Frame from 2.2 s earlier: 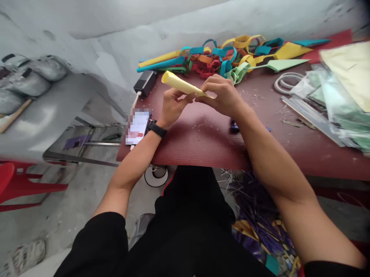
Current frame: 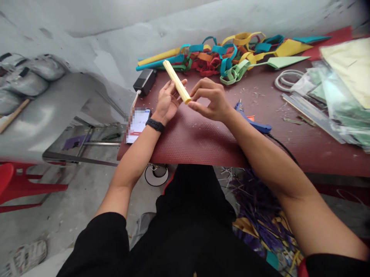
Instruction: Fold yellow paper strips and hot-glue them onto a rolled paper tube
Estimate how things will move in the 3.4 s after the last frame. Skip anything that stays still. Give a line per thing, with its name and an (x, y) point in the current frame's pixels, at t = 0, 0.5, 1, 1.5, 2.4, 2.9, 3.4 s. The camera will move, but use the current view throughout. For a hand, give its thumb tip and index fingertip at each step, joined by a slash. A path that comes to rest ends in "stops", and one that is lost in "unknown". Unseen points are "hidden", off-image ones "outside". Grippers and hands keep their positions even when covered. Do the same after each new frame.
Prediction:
rolled yellow paper tube: (177, 82) (173, 78) (194, 80) (181, 92) (183, 93) (182, 89) (183, 88)
yellow paper sheet: (350, 69) (350, 69) (350, 69) (350, 69) (350, 69) outside outside
left hand: (176, 78)/(178, 80) (183, 79)/(180, 78) (187, 80)/(182, 71) (185, 100)/(190, 87) (196, 113)/(195, 103) (188, 104)/(190, 97) (189, 106)/(191, 99)
right hand: (184, 105)/(186, 101) (194, 91)/(193, 88) (208, 83)/(209, 78) (215, 70)/(218, 67) (265, 113)/(262, 109) outside outside

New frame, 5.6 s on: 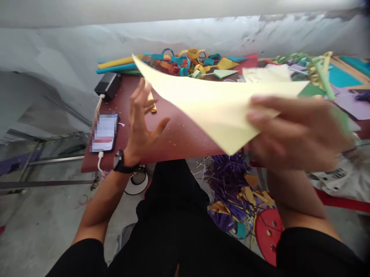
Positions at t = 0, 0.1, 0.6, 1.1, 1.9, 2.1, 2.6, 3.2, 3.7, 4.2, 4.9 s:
yellow paper sheet: (220, 106) (200, 105) (178, 128) (185, 129) (173, 124) (171, 121) (169, 119) (171, 121) (172, 124) (172, 123) (169, 119)
right hand: (244, 116)/(242, 112) (216, 140)/(209, 138) (191, 154)/(186, 153) (196, 160)/(188, 157) (178, 153)/(172, 139) (178, 151)/(170, 137) (183, 139)/(177, 129) (185, 142)/(177, 130) (185, 143)/(178, 131) (185, 143)/(176, 126) (178, 141)/(175, 127)

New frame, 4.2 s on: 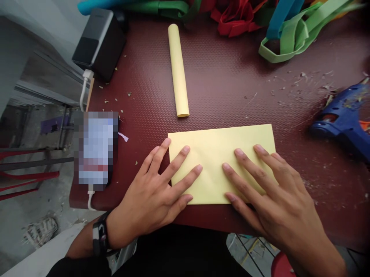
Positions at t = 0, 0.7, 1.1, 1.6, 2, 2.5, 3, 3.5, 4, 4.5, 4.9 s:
yellow paper sheet: (219, 162) (223, 164) (230, 162) (219, 163) (221, 166) (211, 163) (220, 164) (219, 172) (217, 165) stops
left hand: (186, 192)/(201, 167) (183, 194)/(198, 165) (183, 197)/(197, 164) (182, 196)/(196, 163) (178, 194)/(193, 161) (178, 193)/(195, 160) (177, 190)/(191, 161) (185, 196)/(182, 189) (191, 198)/(197, 184) (190, 196)/(196, 186) (195, 195)/(191, 186)
right hand: (229, 188)/(223, 163) (221, 194)/(221, 164) (190, 192)/(191, 150) (262, 186)/(286, 140) (270, 189)/(286, 144) (204, 187)/(202, 140) (272, 180)/(284, 136) (251, 209)/(239, 178) (224, 188)/(215, 178) (223, 191)/(218, 186) (218, 191)/(214, 180)

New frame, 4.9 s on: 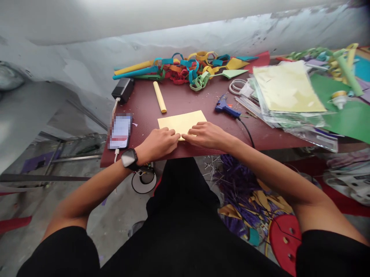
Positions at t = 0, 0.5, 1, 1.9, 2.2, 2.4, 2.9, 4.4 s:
yellow paper sheet: (182, 125) (201, 90) (189, 112) (175, 107) (176, 105) (178, 103) (181, 104) (180, 69)
left hand: (175, 140)/(174, 141) (167, 91)/(160, 80) (166, 89)/(163, 85) (158, 84)/(156, 92) (156, 85)/(154, 93) (160, 90)/(156, 93) (160, 92)/(158, 95) (176, 90)/(171, 94)
right hand: (187, 140)/(185, 138) (211, 69)/(206, 73) (185, 91)/(186, 96) (182, 87)/(185, 93) (191, 80)/(197, 88) (193, 77)/(196, 84) (191, 78)/(194, 78) (189, 82)/(186, 76)

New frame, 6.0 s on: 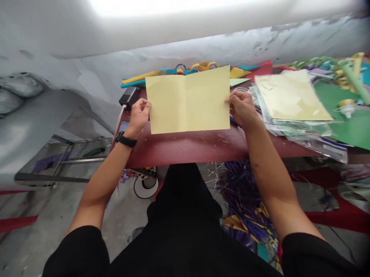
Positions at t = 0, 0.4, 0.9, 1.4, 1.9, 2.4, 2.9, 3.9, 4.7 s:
yellow paper sheet: (187, 102) (188, 122) (187, 126) (186, 126) (188, 128) (187, 128) (189, 125) (189, 123) (194, 114)
left hand: (150, 102)/(150, 107) (150, 110)/(148, 112) (182, 106)/(181, 104) (180, 104)/(181, 104) (184, 103)/(183, 106) (184, 100)/(182, 106) (179, 103)/(175, 106) (176, 101)/(170, 104) (173, 96)/(167, 93)
right hand: (222, 99)/(230, 100) (213, 100)/(216, 96) (185, 107)/(184, 103) (183, 107)/(187, 105) (185, 102)/(188, 105) (183, 102)/(188, 105) (196, 98)/(203, 103) (197, 98)/(206, 103) (203, 91)/(208, 95)

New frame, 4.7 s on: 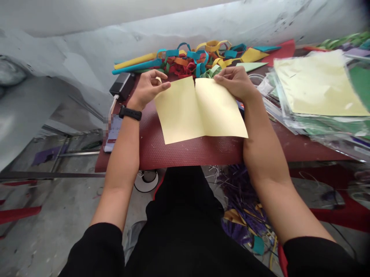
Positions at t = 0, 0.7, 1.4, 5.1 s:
yellow paper sheet: (199, 108) (190, 84) (196, 98) (184, 101)
left hand: (174, 84)/(166, 81) (150, 59)/(142, 66) (165, 88)/(161, 84) (183, 99)/(177, 103)
right hand: (212, 78)/(217, 84) (228, 69)/(229, 66) (220, 65)/(225, 75) unknown

